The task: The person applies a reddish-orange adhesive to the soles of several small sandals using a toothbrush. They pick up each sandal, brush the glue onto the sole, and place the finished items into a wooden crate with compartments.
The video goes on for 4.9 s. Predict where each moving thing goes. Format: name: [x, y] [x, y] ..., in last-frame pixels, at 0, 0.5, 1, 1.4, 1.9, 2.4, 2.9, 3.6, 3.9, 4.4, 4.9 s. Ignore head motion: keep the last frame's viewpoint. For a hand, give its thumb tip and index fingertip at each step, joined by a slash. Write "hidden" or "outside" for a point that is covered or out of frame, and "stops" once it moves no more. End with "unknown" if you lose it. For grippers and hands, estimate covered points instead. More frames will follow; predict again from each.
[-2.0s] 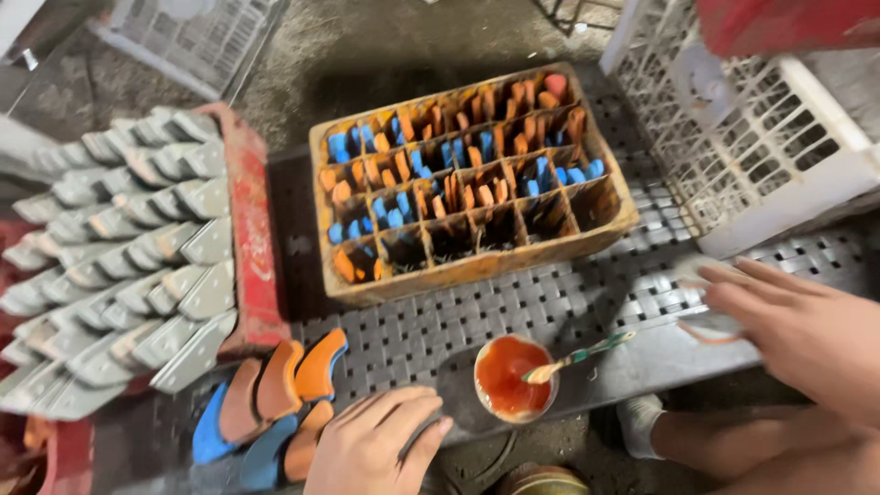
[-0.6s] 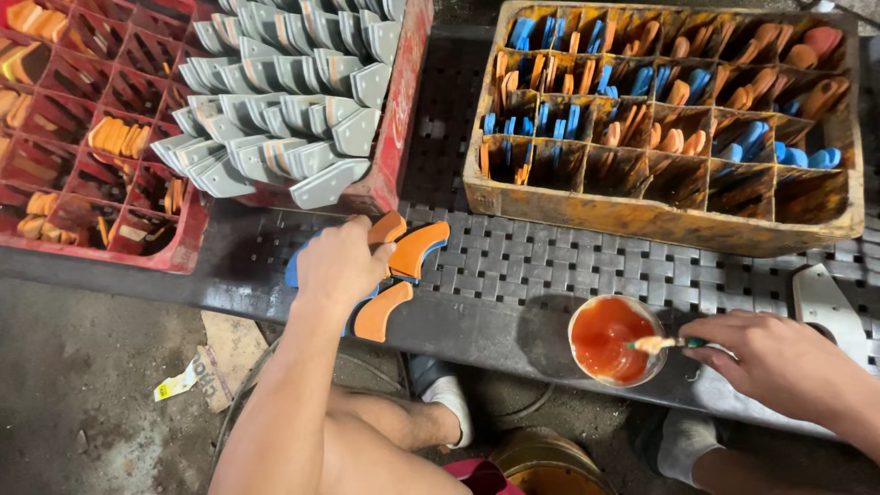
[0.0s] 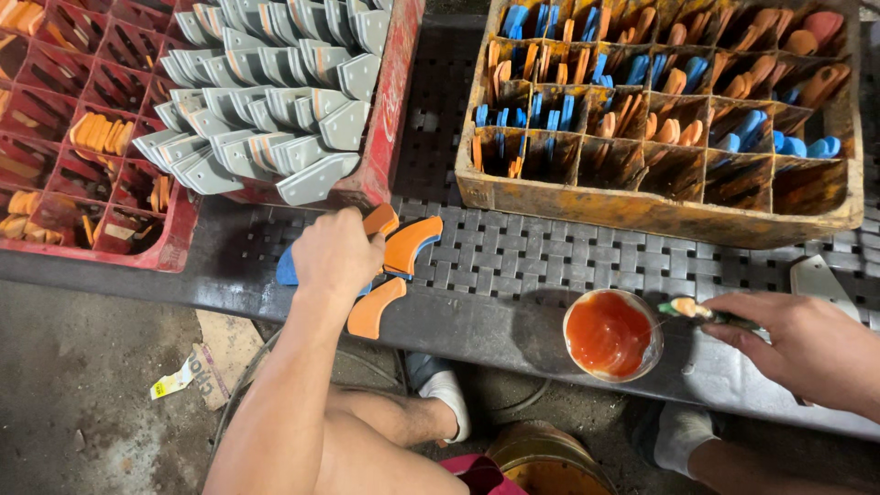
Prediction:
green and white toothbrush: [712, 315] [824, 347] [808, 330] [847, 274] [775, 264] [766, 267] [675, 321] [726, 323] [657, 368] [654, 411] [708, 320]
pair of brown curved sole pieces: [378, 223] [661, 333] [653, 347] [670, 307] [669, 307] [672, 314] [552, 250] [551, 248] [556, 250] [551, 246] [641, 304]
left hand: [382, 235]/[355, 232] [653, 358]/[635, 314] [644, 380]/[635, 359] [630, 325]/[625, 305] [652, 351]/[632, 321] [636, 371]/[622, 325] [551, 315]/[527, 276] [553, 313]/[531, 277] [557, 316]/[534, 279] [548, 308]/[530, 273] [591, 339]/[606, 303]
right hand: [711, 334]/[714, 306] [688, 347]/[685, 326] [654, 354]/[650, 335] [718, 289]/[692, 283] [666, 310]/[673, 263] [704, 310]/[703, 264] [672, 368]/[658, 330] [707, 384]/[705, 351] [657, 414]/[652, 379] [687, 425]/[669, 410] [709, 365]/[700, 335]

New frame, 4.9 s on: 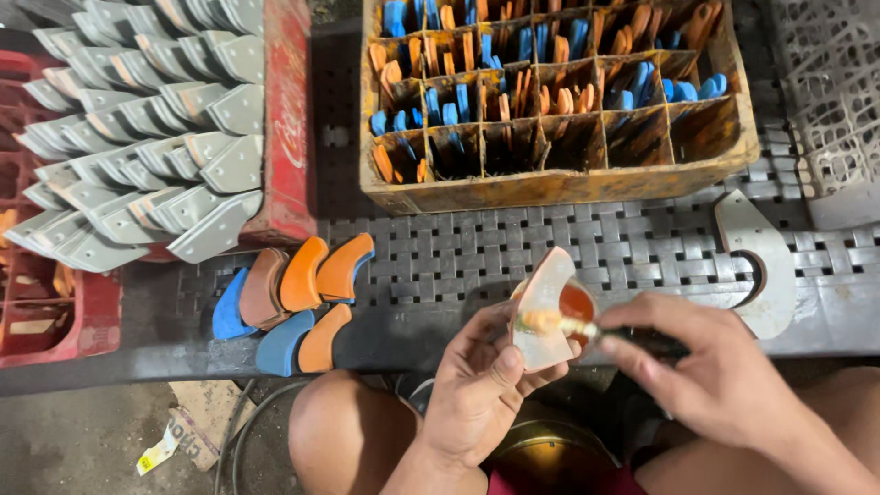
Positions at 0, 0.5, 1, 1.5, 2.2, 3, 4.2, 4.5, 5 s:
green and white toothbrush: [584, 329] [653, 278] [749, 243] [626, 311] [669, 250] [625, 340] [659, 257] [661, 258] [645, 272]
pair of brown curved sole pieces: [542, 309] [547, 322] [549, 294] [551, 277] [568, 285] [557, 293] [581, 328] [572, 327] [558, 317]
left hand: [512, 348]/[524, 305] [518, 363]/[527, 315] [547, 352]/[516, 287] [546, 323]/[516, 254] [543, 327]/[537, 275] [544, 337]/[524, 241] [572, 367]/[601, 360] [565, 367]/[598, 353] [560, 359]/[592, 340]
right hand: [634, 344]/[621, 315] [652, 318]/[644, 286] [742, 274]/[761, 244] [640, 319]/[640, 294] [676, 281]/[680, 253] [636, 342]/[637, 323] [648, 291]/[650, 263] [653, 294]/[656, 269] [651, 287]/[657, 263]

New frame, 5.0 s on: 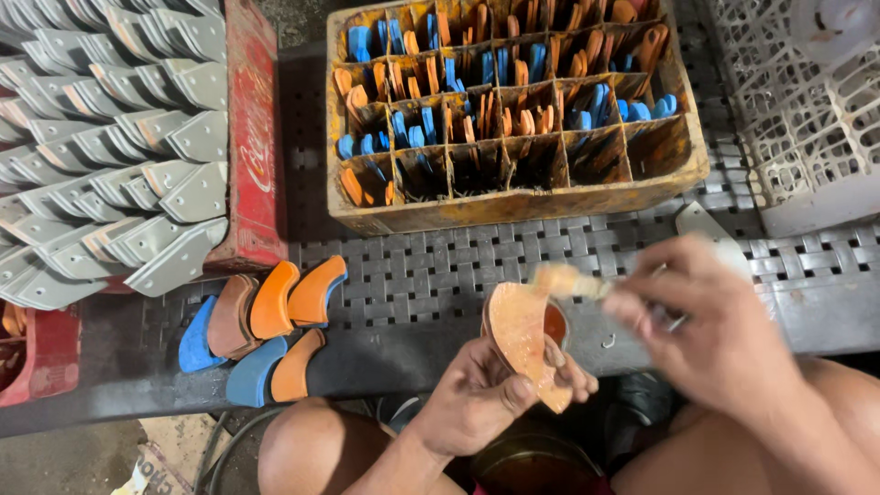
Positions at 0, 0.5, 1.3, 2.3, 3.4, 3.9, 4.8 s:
green and white toothbrush: [608, 290] [586, 297] [594, 303] [623, 278] [588, 333] [628, 310] [371, 175]
pair of brown curved sole pieces: [524, 341] [522, 301] [536, 309] [512, 297] [476, 303] [465, 295] [525, 318]
left hand: [526, 384]/[559, 362] [522, 333]/[498, 306] [518, 342]/[504, 312] [511, 332]/[486, 305] [501, 337]/[510, 290] [477, 317]/[490, 268] [533, 356]/[537, 333]
right hand: [615, 306]/[619, 282] [599, 316]/[612, 290] [607, 305]/[618, 280] [604, 304]/[617, 281] [521, 361]/[542, 336] [527, 324]/[536, 295] [380, 201]/[385, 183]

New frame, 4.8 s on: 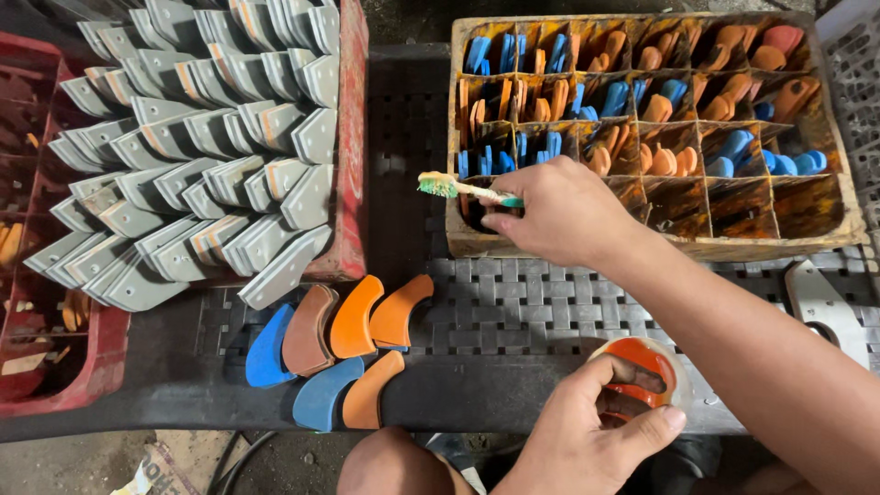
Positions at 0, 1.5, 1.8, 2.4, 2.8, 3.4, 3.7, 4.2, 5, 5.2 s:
green and white toothbrush: [481, 194] [482, 221] [404, 307] [408, 309] [816, 333] [777, 303] [720, 330] [769, 329] [649, 395] [699, 385]
pair of orange curved sole pieces: [397, 311] [397, 311] [397, 311] [398, 310] [668, 362] [659, 339] [639, 338] [669, 356] [546, 286] [545, 287]
left hand: [677, 418]/[664, 388] [685, 468]/[653, 438] outside/[642, 480] [620, 494]/[621, 480] [595, 363]/[628, 374] [638, 371]/[630, 356] [649, 379]/[625, 356] [689, 423]/[660, 377] [576, 345]/[553, 317] [575, 349]/[551, 320]
right hand: [489, 223]/[493, 204] [469, 259]/[463, 242] [432, 316]/[412, 296] [423, 320]/[415, 288] [714, 348]/[711, 310] [712, 328]/[701, 323] [676, 360]/[674, 304] [699, 362]/[691, 298] [689, 426]/[666, 399] [724, 433]/[707, 396]

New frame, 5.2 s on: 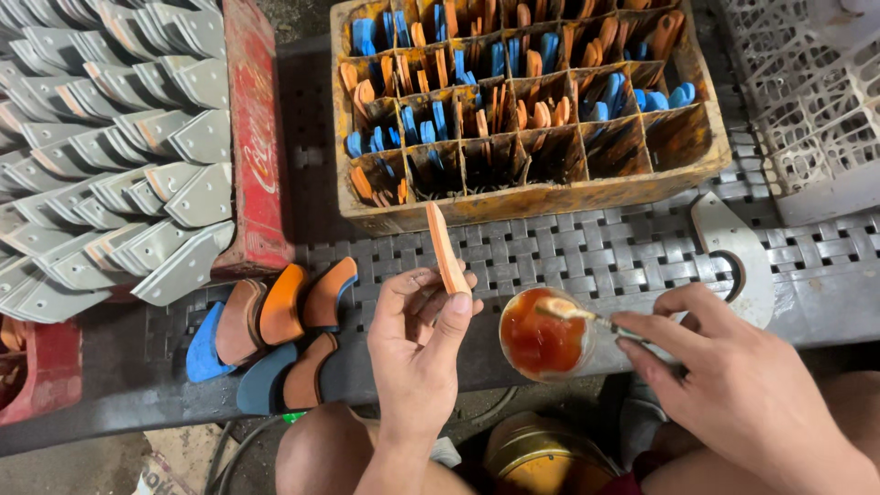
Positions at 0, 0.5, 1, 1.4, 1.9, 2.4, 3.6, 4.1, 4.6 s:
green and white toothbrush: [605, 323] [576, 389] [666, 327] [663, 299] [609, 320] [687, 223] [613, 291] [639, 283] [598, 370]
pair of orange curved sole pieces: [445, 250] [451, 257] [476, 276] [545, 298] [552, 302] [548, 302] [544, 293] [554, 301] [554, 330]
left hand: [461, 302]/[443, 279] [463, 301]/[449, 280] [469, 310]/[469, 284] [522, 323]/[531, 300] [525, 334]/[532, 301] [548, 350]/[536, 307] [542, 332]/[515, 281] [544, 338]/[524, 287] [529, 365]/[532, 286]
right hand: [627, 364]/[614, 333] [601, 402]/[582, 379] [692, 340]/[667, 328] [668, 318]/[663, 296] [637, 313]/[626, 286] [678, 250]/[681, 221] [648, 293]/[641, 269] [664, 296]/[659, 271] [630, 346]/[616, 331]

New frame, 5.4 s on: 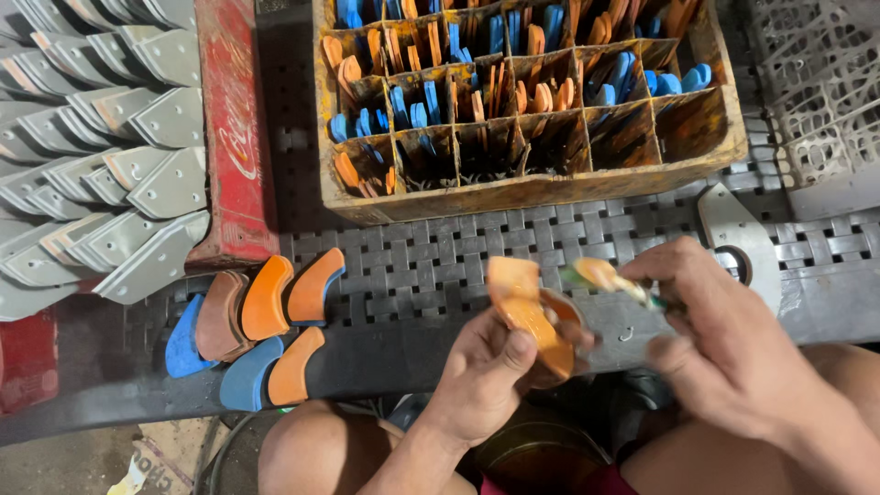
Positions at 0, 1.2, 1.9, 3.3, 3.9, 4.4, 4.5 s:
green and white toothbrush: [639, 292] [624, 288] [620, 266] [594, 290] [629, 256] [612, 285] [628, 266]
pair of orange curved sole pieces: [528, 316] [535, 330] [555, 341] [528, 283] [550, 297] [541, 294] [537, 294]
left hand: [525, 336]/[561, 311] [523, 370]/[568, 347] [540, 377]/[585, 362] [526, 317]/[498, 285] [536, 332]/[516, 295] [534, 329]/[512, 295] [530, 327]/[507, 293]
right hand: [632, 337]/[626, 286] [637, 306]/[634, 284] [631, 295]/[632, 273] [607, 309]/[620, 284] [632, 283]/[645, 260] [622, 299]/[631, 275] [624, 297]/[632, 272]

